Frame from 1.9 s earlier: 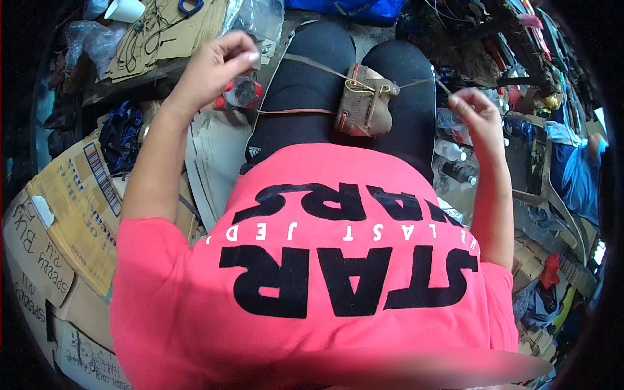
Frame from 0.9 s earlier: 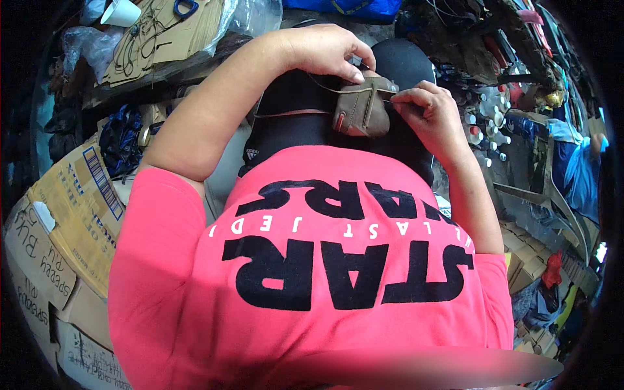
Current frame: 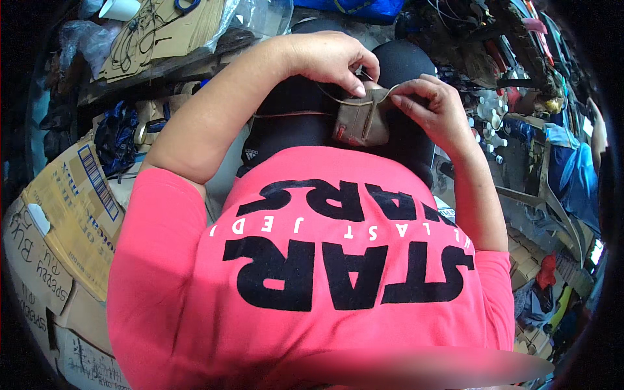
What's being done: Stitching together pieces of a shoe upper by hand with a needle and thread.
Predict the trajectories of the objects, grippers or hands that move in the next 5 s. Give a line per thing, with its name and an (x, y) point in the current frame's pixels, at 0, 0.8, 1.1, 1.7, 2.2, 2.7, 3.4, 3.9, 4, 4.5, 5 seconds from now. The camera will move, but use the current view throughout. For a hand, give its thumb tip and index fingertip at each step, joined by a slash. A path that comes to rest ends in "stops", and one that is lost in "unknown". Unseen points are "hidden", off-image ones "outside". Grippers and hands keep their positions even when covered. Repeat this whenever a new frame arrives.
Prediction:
left hand: (359, 94)/(369, 80) (359, 103)/(369, 88) (357, 102)/(369, 88) (359, 102)/(371, 88) (358, 99)/(369, 86) (357, 101)/(363, 86) (343, 98)/(352, 92) (349, 100)/(358, 98) (345, 100)/(354, 98) (343, 88)/(357, 87) (356, 102)/(356, 91)
right hand: (397, 99)/(396, 93) (398, 106)/(396, 99) (399, 108)/(398, 102) (399, 108)/(398, 102) (383, 108)/(385, 102) (375, 108)/(384, 103) (397, 111)/(382, 103) (394, 110)/(381, 102) (395, 112)/(383, 103) (390, 109)/(382, 99) (381, 111)/(383, 100)

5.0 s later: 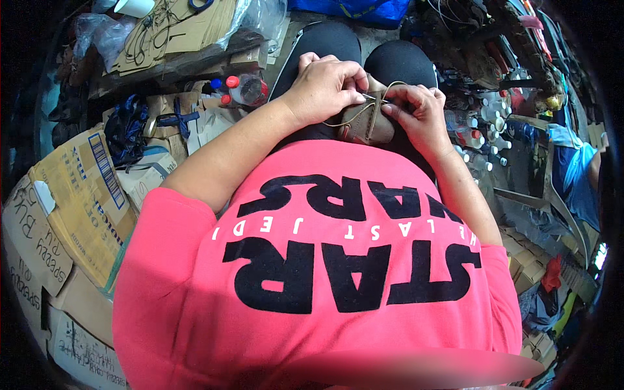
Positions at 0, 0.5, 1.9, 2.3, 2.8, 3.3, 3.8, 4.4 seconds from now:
brown leather shoe upper: (369, 113) (368, 110) (370, 111) (370, 111) (370, 111) (383, 107) (391, 110) (390, 108)
tan thread with needles: (372, 102) (367, 96) (370, 86) (378, 82) (380, 84) (391, 94) (396, 106) (396, 104)
left hand: (361, 100)/(361, 89) (352, 96)/(344, 89) (311, 22)/(311, 26) (268, 56)/(266, 64) (264, 57)/(264, 68) (371, 79)/(390, 67) (382, 97)/(400, 86) (387, 98)/(395, 88)
right hand: (385, 108)/(386, 98) (390, 105)/(395, 103) (498, 71)/(489, 79) (458, 98)/(456, 106) (460, 109)/(453, 115) (411, 103)/(402, 86) (412, 110)/(415, 95) (422, 113)/(422, 105)

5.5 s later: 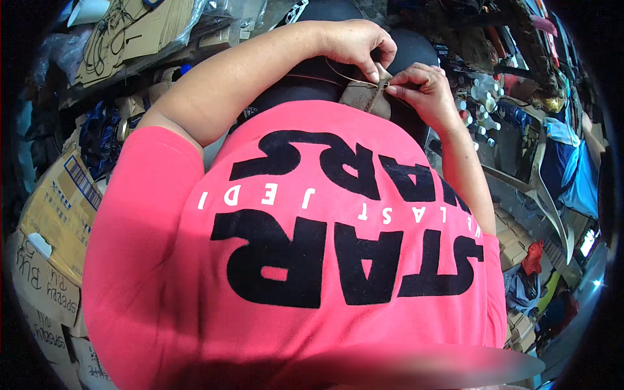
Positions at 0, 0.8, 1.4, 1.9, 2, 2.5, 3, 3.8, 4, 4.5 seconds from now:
left hand: (370, 82)/(377, 67) (370, 82)/(375, 69) (348, 57)/(368, 54) (353, 77)/(357, 73) (355, 79)/(360, 75) (342, 81)/(354, 78) (339, 80)/(352, 79) (341, 74)/(354, 74) (347, 73)/(358, 72) (356, 82)/(362, 75)
right hand: (393, 90)/(394, 84) (390, 95)/(394, 91) (404, 98)/(386, 85) (403, 93)/(385, 84) (402, 93)/(385, 84) (397, 93)/(383, 84) stops

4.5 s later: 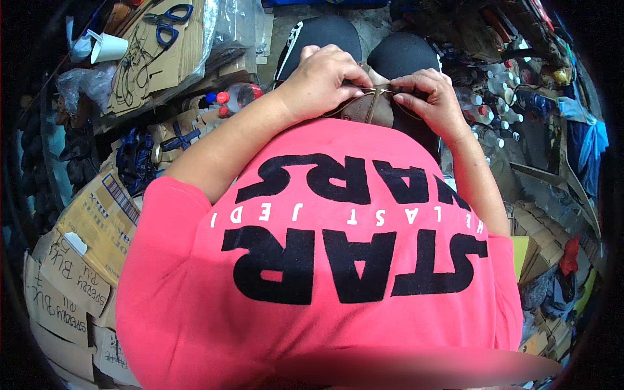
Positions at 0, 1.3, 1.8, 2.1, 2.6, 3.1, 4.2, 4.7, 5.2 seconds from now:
tan thread with needles: (374, 92) (388, 90) (374, 90) (370, 92) (371, 91) (369, 91) (381, 112) (379, 88) (373, 85)
left hand: (359, 92)/(364, 84) (366, 85)/(373, 86) (350, 91)/(360, 84) (353, 95)/(360, 86) (350, 91)/(351, 82) (348, 92)/(343, 88) (361, 88)/(363, 84) (310, 87)/(316, 85) (302, 8)/(304, 15)
right hand: (398, 98)/(394, 86) (404, 73)/(400, 69) (400, 94)/(394, 85) (393, 95)/(391, 83) (390, 95)/(394, 90) (389, 93)/(396, 91) (394, 94)/(389, 88) (445, 106)/(442, 102) (480, 62)/(473, 73)

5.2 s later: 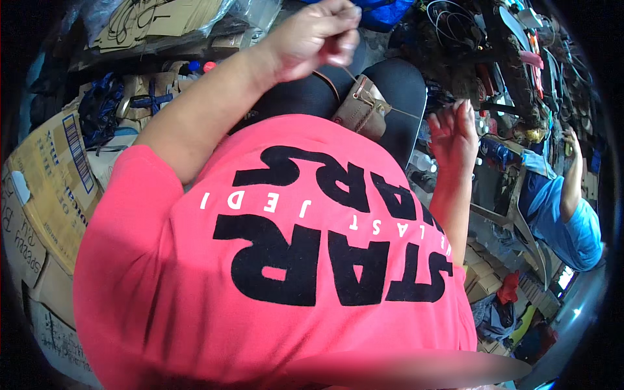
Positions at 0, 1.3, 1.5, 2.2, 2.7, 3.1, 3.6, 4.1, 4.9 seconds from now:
tan thread with needles: (371, 97) (366, 94) (364, 93) (365, 104) (367, 111) (355, 74) (361, 78) (366, 82) (371, 90)
left hand: (339, 8)/(339, 15) (352, 77)/(364, 75) (352, 69)/(362, 65) (354, 88)/(363, 89) (371, 94)/(375, 94) (374, 134)/(375, 135) (399, 132)/(408, 129) (341, 83)/(346, 78) (361, 86)/(363, 84)
right hand: (467, 105)/(458, 112) (371, 121)/(374, 117) (376, 110)/(381, 101) (378, 116)/(380, 115) (377, 117)/(379, 115) (420, 118)/(419, 116) (377, 112)/(381, 91) (371, 103)/(381, 104) (372, 119)/(379, 111)

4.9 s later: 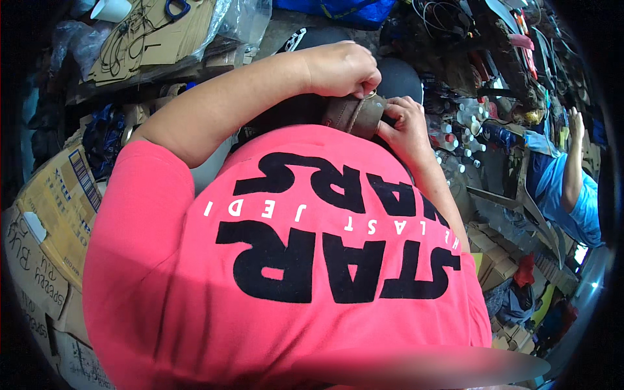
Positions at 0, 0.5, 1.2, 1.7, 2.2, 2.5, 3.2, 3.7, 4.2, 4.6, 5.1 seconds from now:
tan thread with needles: (369, 95) (359, 86) (363, 93) (397, 108) (366, 93) (341, 76) (366, 95) hidden hidden hidden hidden
left hand: (358, 92)/(359, 90) (344, 97)/(345, 69) (318, 69)/(301, 65) (374, 31)/(354, 62) (347, 41)/(334, 56) (264, 32)/(257, 32) (351, 90)/(358, 87) (361, 96)/(365, 94) (358, 96)/(365, 88) (368, 103)/(376, 79) (356, 133)/(378, 87)
right hand: (372, 122)/(378, 114) (381, 119)/(385, 115) (456, 135)/(453, 133) (479, 109)/(472, 111) (457, 121)/(454, 116) (401, 119)/(401, 116) (381, 117)/(382, 123) (380, 117)/(384, 122) (379, 123)/(382, 108) (377, 118)/(378, 106) (372, 113)/(375, 106)

